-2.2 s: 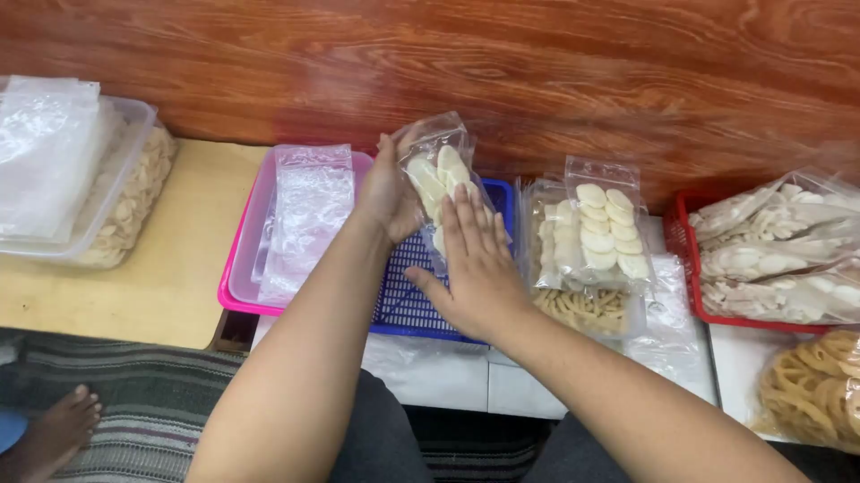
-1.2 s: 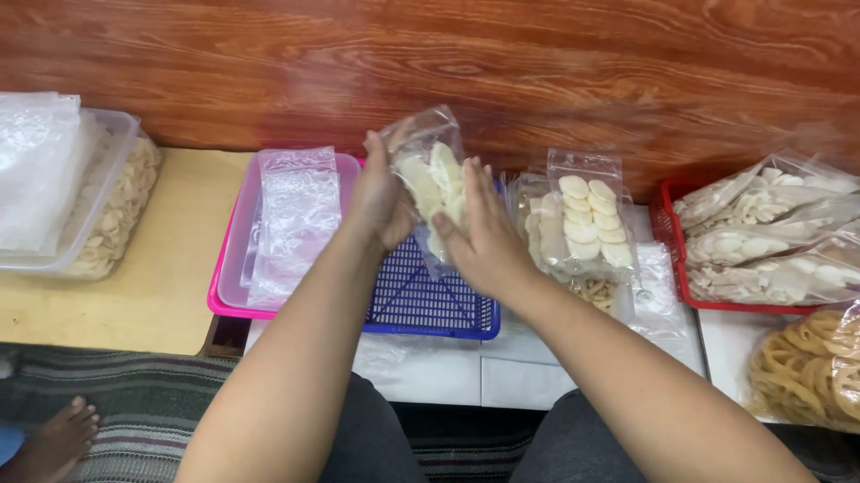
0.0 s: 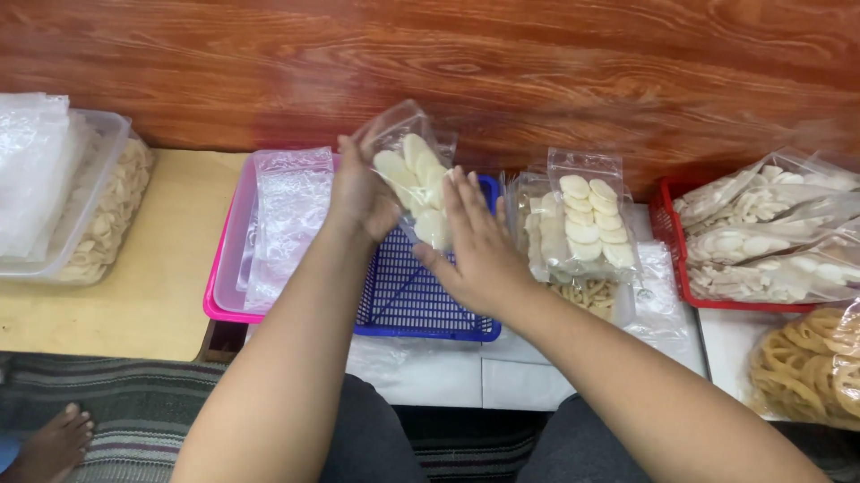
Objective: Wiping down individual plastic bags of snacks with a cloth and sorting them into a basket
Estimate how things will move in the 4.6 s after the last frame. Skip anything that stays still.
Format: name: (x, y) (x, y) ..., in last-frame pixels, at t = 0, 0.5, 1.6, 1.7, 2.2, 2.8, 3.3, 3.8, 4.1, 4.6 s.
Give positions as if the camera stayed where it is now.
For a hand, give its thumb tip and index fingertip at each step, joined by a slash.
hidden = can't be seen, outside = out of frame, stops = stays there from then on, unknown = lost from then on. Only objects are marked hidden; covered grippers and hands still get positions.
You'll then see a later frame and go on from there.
clear zip bag of cream oval chips: (415, 177) (430, 194) (460, 170) (450, 169) (434, 170) (441, 203) (459, 213) (464, 214) (463, 261) (447, 194)
left hand: (330, 136)/(376, 117) (359, 151)/(404, 137) (446, 147)/(446, 155) (430, 141)/(430, 148) (412, 141)/(428, 155) (412, 138)/(438, 157) (441, 139)/(464, 175) (433, 149)/(470, 171) (437, 144)/(477, 163) (408, 133)/(447, 140)
right hand: (411, 236)/(446, 172) (412, 304)/(421, 193) (520, 168)/(504, 186) (503, 173)/(491, 184) (449, 210)/(457, 164) (420, 259)/(433, 184) (419, 245)/(439, 175) (411, 230)/(439, 170) (426, 223)/(447, 157) (418, 233)/(447, 168)

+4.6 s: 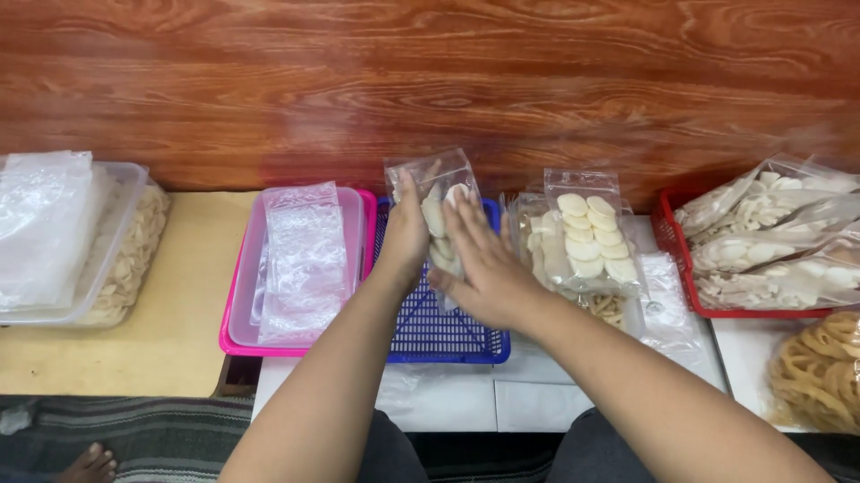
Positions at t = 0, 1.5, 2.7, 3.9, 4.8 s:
clear zip bag of cream oval chips: (446, 221) (467, 255) (424, 219) (436, 212) (470, 227)
small white wiping cloth: (457, 196) (496, 209) hidden hidden hidden
left hand: (406, 166)/(444, 170) (423, 177)/(455, 205) (358, 178)/(401, 188) (377, 166)/(434, 181) (419, 176)/(441, 202)
right hand: (419, 261)/(445, 196) (481, 204)/(482, 192) (443, 270)/(408, 234) (401, 269)/(426, 208) (412, 258)/(439, 199)

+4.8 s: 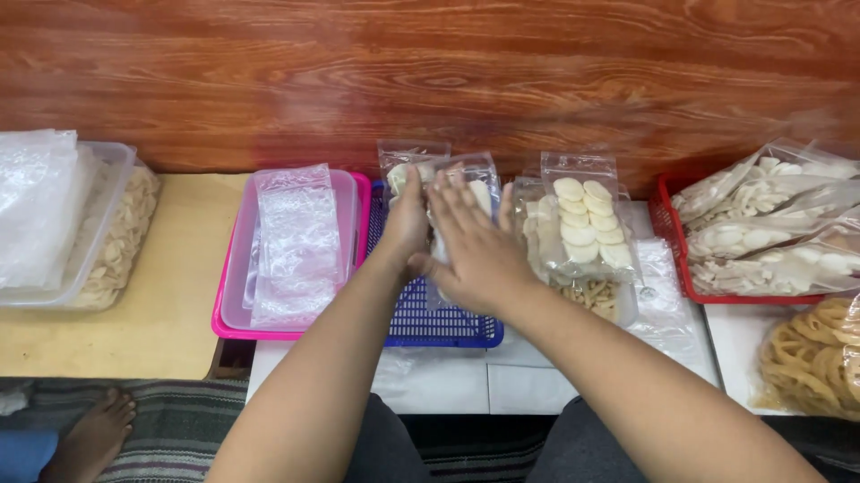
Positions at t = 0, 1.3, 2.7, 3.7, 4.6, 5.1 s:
clear zip bag of cream oval chips: (464, 215) (437, 265) (439, 262) (437, 259) (427, 262) (432, 266)
small white wiping cloth: hidden (486, 244) (487, 245) (481, 247) (482, 224) (488, 202)
left hand: (411, 163)/(434, 190) (473, 239)/(450, 239) (471, 235)/(450, 230) (465, 231)/(448, 226) (467, 235)/(442, 225) (453, 197)/(453, 218)
right hand: (403, 246)/(431, 187) (482, 208)/(469, 213) (482, 211)/(468, 211) (479, 208)/(456, 215) (473, 233)/(464, 202) (463, 216)/(471, 195)

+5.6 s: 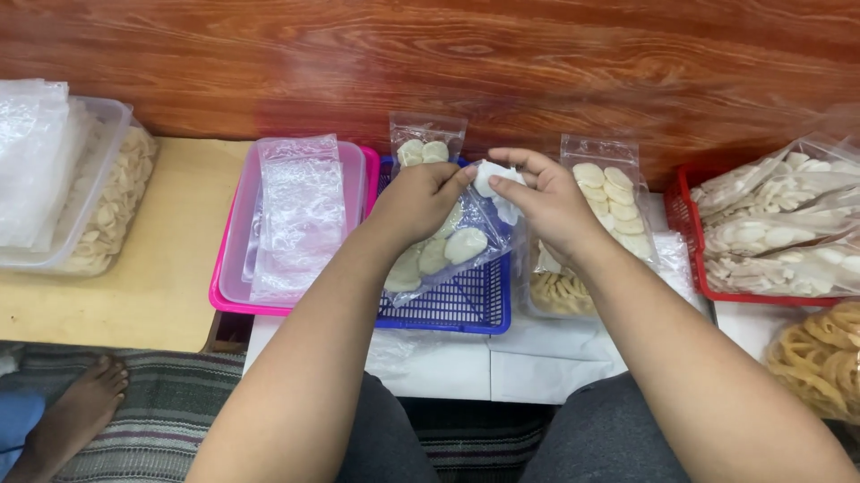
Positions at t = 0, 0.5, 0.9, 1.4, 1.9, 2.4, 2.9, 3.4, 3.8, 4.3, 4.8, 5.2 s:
clear zip bag of cream oval chips: (441, 243) (437, 246) (433, 244) (435, 244) (434, 244) (433, 241) (435, 240) (436, 243) (442, 243) (444, 232) (445, 206) (451, 199)
small white wiping cloth: (499, 185) (496, 203) (500, 222) (509, 240) (511, 249) (509, 246) (508, 231) (502, 211) (501, 197) (505, 166) (482, 168) (457, 156)
left hand: (467, 171)/(468, 198) (467, 179)/(471, 196) (466, 180)/(467, 196) (471, 180)/(467, 208) (471, 181)/(470, 206) (465, 175)/(464, 194) (468, 174)/(467, 196) (472, 179)/(473, 201) (474, 180)/(474, 202) (465, 163)/(469, 184) (430, 139)/(442, 163) (423, 133)/(438, 147)
right hand: (490, 183)/(491, 152) (492, 198)/(483, 185) (488, 229)/(483, 217) (492, 236)/(493, 228) (495, 210)/(495, 237) (500, 225)/(497, 232) (499, 212)/(495, 216) (496, 199)/(490, 196) (498, 200)/(494, 180) (502, 169)/(505, 138) (451, 223)/(431, 182) (419, 264)/(451, 162)

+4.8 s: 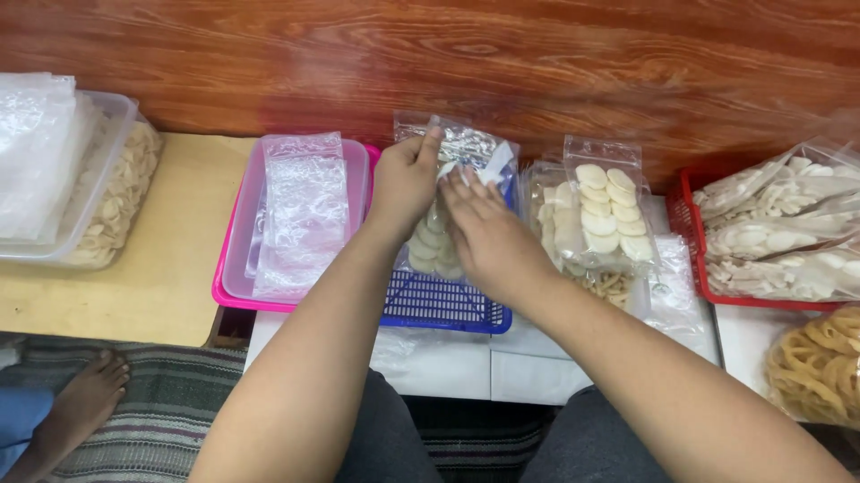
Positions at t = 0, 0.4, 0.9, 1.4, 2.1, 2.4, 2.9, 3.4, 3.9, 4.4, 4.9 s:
clear zip bag of cream oval chips: (449, 204) (455, 197) (456, 196) (446, 184) (424, 179) (420, 170) (454, 236) (493, 201) (468, 197) (463, 190) (485, 160)
small white wiping cloth: (486, 166) (463, 154) (478, 153) (482, 141) (440, 188) (435, 200) (497, 156) (509, 158) (535, 158) (474, 147) (567, 171)
left hand: (435, 137)/(446, 161) (428, 130)/(443, 145) (431, 130)/(445, 150) (405, 119)/(425, 138) (380, 131)/(399, 143) (364, 123)/(382, 130) (478, 153)/(480, 164) (521, 214)/(520, 174) (500, 189)/(450, 114) (449, 153)/(458, 145) (445, 130)/(454, 129)
right hand: (455, 221)/(436, 180) (422, 261)/(456, 160) (430, 248)/(472, 159) (434, 224)/(475, 148) (449, 248)/(427, 193) (433, 259)/(404, 210) (462, 183)/(490, 162) (533, 164)/(527, 160) (544, 134)/(542, 139) (484, 198)/(447, 153) (535, 155)/(546, 140)

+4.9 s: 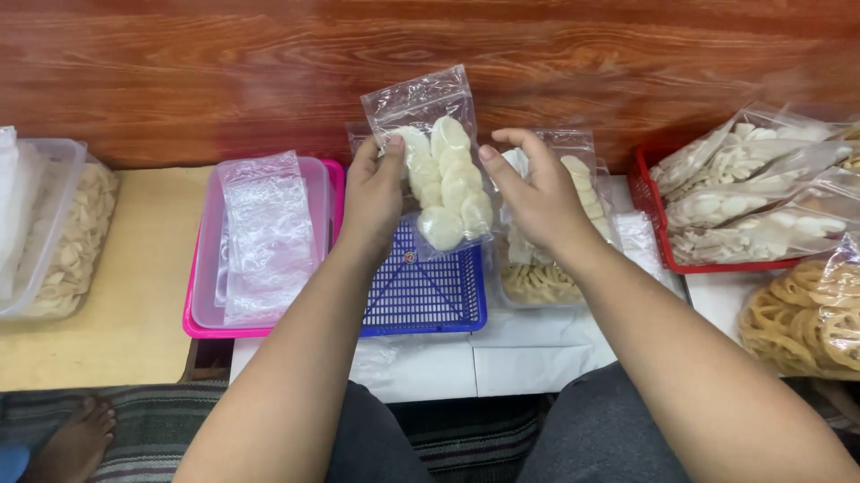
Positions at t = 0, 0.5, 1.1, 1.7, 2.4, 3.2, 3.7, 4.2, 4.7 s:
clear zip bag of cream oval chips: (435, 164) (542, 171) (611, 184) (627, 199) (632, 202) (619, 217) stops
small white wiping cloth: (513, 166) (602, 161) hidden hidden hidden (418, 214) (405, 184) (427, 189) (478, 180)
clear zip bag of cream oval chips: (358, 156) (358, 156) (358, 156) (358, 156) (358, 156) (376, 171) (374, 171) (378, 194) (426, 217)
left hand: (391, 138)/(402, 136) (517, 166)/(508, 137) (569, 227)/(562, 180) (569, 230)/(565, 183) (565, 206)/(553, 172) (377, 197)/(353, 163) (387, 202)/(361, 173) (396, 175)/(344, 159) (426, 152)/(436, 164)
right hand: (479, 154)/(491, 138) (581, 153)/(578, 148) (653, 169)/(651, 152) (651, 179)/(633, 172) (657, 162)/(636, 160) (408, 223)/(415, 186) (403, 183)/(410, 173) (411, 197)/(413, 186) (479, 170)/(486, 167)

